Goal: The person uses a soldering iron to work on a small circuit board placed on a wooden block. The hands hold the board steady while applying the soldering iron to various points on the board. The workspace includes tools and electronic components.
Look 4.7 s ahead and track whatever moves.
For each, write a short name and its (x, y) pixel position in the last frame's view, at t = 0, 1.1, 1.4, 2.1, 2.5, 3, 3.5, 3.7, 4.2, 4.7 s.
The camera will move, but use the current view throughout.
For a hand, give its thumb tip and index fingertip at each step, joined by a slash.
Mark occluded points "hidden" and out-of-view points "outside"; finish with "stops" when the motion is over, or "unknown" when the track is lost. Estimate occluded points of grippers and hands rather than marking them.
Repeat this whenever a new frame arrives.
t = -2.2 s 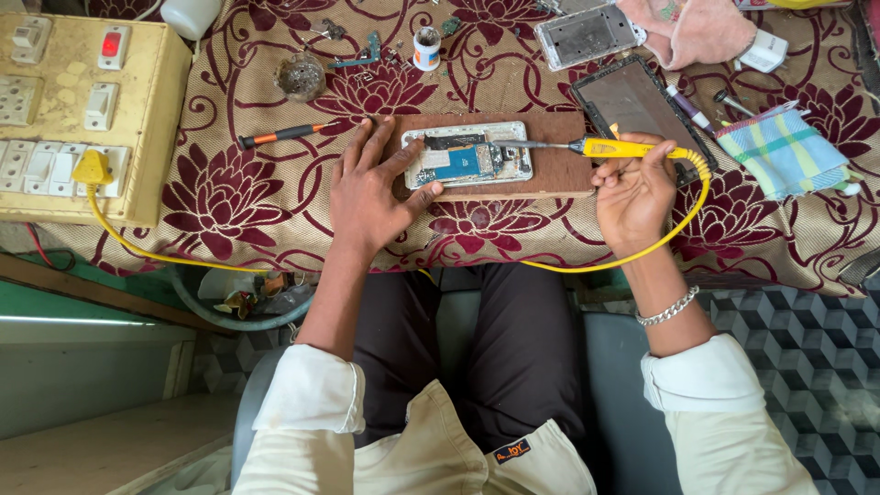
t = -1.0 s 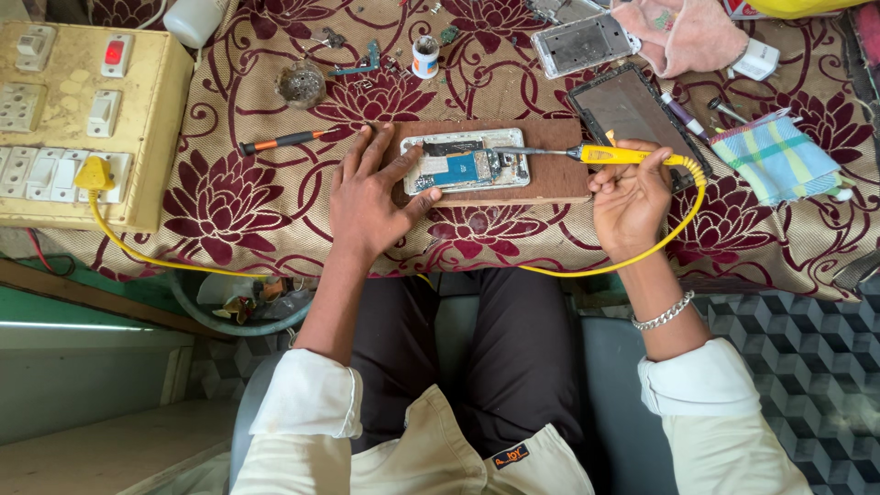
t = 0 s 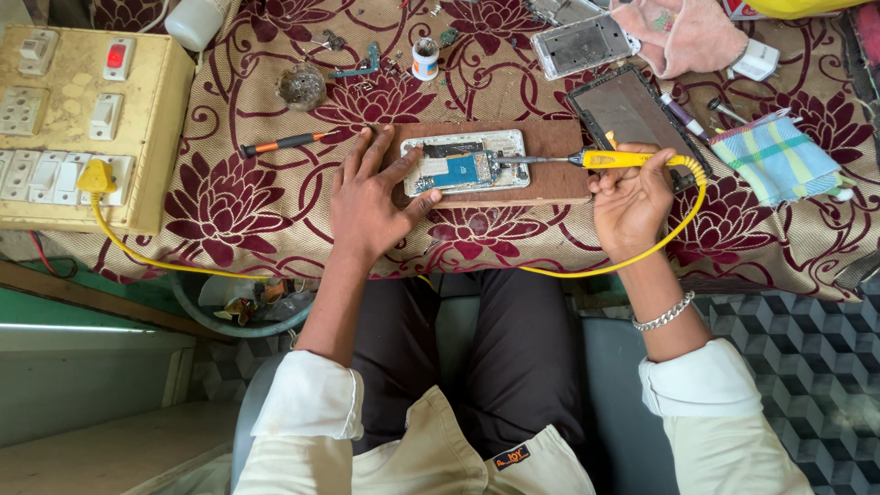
left hand: (444, 197)/(415, 153) (431, 184)/(416, 152) (428, 185)/(416, 152) (410, 183)/(415, 153) (413, 183)/(415, 153) (418, 189)/(414, 154) stops

